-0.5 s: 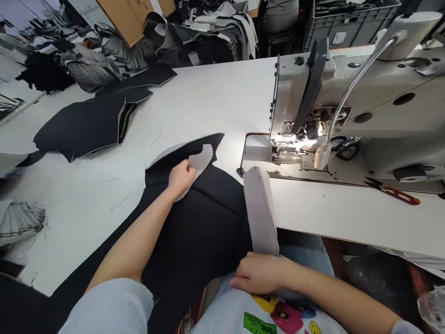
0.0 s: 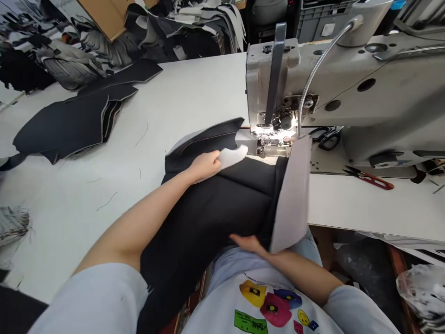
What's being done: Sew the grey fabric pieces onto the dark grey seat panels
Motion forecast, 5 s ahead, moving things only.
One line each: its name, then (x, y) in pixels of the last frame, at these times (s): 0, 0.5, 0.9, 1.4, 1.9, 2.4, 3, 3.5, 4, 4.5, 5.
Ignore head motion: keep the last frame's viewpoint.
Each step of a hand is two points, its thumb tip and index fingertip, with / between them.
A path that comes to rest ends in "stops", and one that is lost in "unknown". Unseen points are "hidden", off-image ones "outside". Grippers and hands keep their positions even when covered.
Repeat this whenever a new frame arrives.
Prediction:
dark grey seat panel: (212, 209) (281, 219) (272, 214) (283, 214) (275, 212) (274, 211) (274, 207) (274, 207) (273, 205) (274, 207) (273, 203)
narrow grey fabric strip: (226, 159) (263, 184) (253, 183) (260, 180) (233, 164) (227, 174) (227, 170) (227, 171) stops
left hand: (215, 164)/(216, 166) (248, 184)/(251, 184) (239, 182)/(239, 185) (248, 178)/(247, 181) (222, 162)/(226, 159) (243, 168)/(253, 154) (240, 157)/(258, 153) (240, 158)/(259, 154) (243, 159)/(261, 151) (244, 159)/(260, 152) (247, 155)/(261, 153)

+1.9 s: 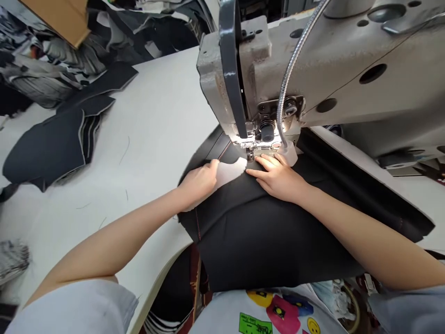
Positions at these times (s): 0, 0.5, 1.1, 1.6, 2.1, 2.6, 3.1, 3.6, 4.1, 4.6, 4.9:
dark grey seat panel: (271, 227) (270, 227) (270, 221) (269, 222) (268, 219) (270, 221) (268, 217) stops
narrow grey fabric strip: (221, 175) (216, 189) (215, 183) (215, 184) (215, 187) (216, 188) (216, 188) (223, 190) (226, 191) (229, 191) (228, 169)
left hand: (208, 175)/(214, 170) (232, 180)/(243, 161) (228, 168)/(248, 159) (228, 168)/(249, 160) (231, 169)/(251, 156) (232, 169)/(249, 158) (235, 164)/(251, 159) (242, 160)/(252, 164) (244, 161)/(250, 165) (245, 161)/(249, 165) (247, 182)/(257, 183)
right hand: (258, 177)/(249, 172) (263, 175)/(252, 166) (269, 164)/(258, 162) (272, 164)/(259, 163) (273, 161)/(261, 161) (274, 163)/(264, 161) (270, 160)/(263, 158) (267, 158)/(261, 153) (267, 157)/(260, 155) (269, 161)/(259, 157) (269, 161)/(259, 157)

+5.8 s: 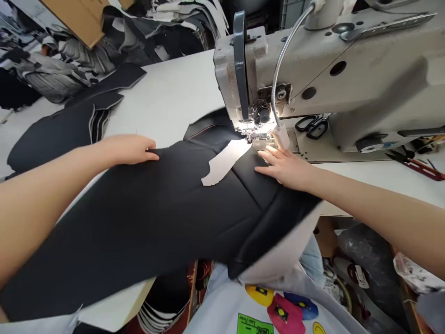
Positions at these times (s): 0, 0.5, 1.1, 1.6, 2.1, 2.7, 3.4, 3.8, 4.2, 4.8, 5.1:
dark grey seat panel: (188, 213) (208, 202) (218, 196) (213, 191) (201, 145) (197, 142) (195, 146) (195, 141) (191, 135) (196, 123) (200, 121)
narrow grey fabric strip: (225, 162) (225, 151) (235, 145) (235, 144) (234, 155) (240, 152) (240, 149) (240, 143) (241, 141) hidden hidden
left hand: (167, 152)/(149, 155) (229, 156)/(246, 145) (244, 150)/(249, 148) (233, 153)/(247, 144) (243, 153)/(250, 146) (244, 155)/(250, 146) (242, 160)/(248, 149) (240, 153)/(246, 149) (243, 149)/(246, 149) (240, 151)/(245, 150) (256, 182)/(253, 177)
right hand: (273, 168)/(255, 168) (263, 170)/(250, 173) (266, 166)/(254, 168) (266, 173)/(252, 178) (245, 175)/(238, 173) (235, 204)/(229, 182) (242, 211)/(234, 190) (249, 187)/(240, 173) (243, 180)/(236, 166) (239, 175)/(237, 162) (256, 152)/(252, 149)

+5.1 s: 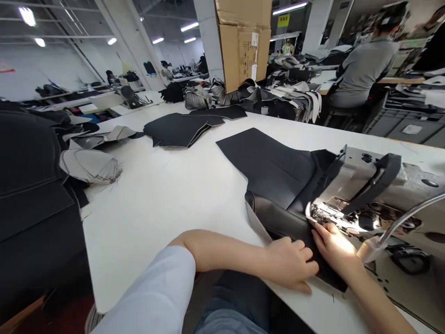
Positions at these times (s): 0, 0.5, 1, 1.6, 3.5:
left hand: (312, 270)/(308, 260) (290, 232)/(278, 234) (291, 229)/(276, 231) (299, 217)/(303, 217) (307, 217)/(303, 220)

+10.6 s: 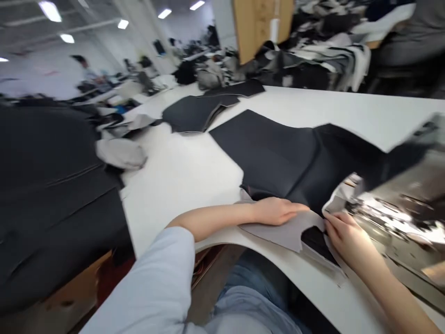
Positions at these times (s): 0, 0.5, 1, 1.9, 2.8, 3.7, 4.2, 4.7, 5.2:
dark grey seat panel: (292, 162) (259, 165) (292, 165) (299, 162) (299, 161) (298, 161) (306, 163) stops
wide notched grey fabric piece: (285, 232) (270, 253) (294, 257) (288, 243) (292, 240) (295, 241) (297, 238) (307, 241) (312, 242)
left hand: (295, 215)/(309, 208) (291, 229)/(306, 235) (315, 237)/(321, 227) (322, 226)/(326, 221) (323, 220)/(329, 221) (327, 221)/(329, 218) (325, 218)/(331, 219) (332, 218)/(339, 218) (339, 218)/(341, 220)

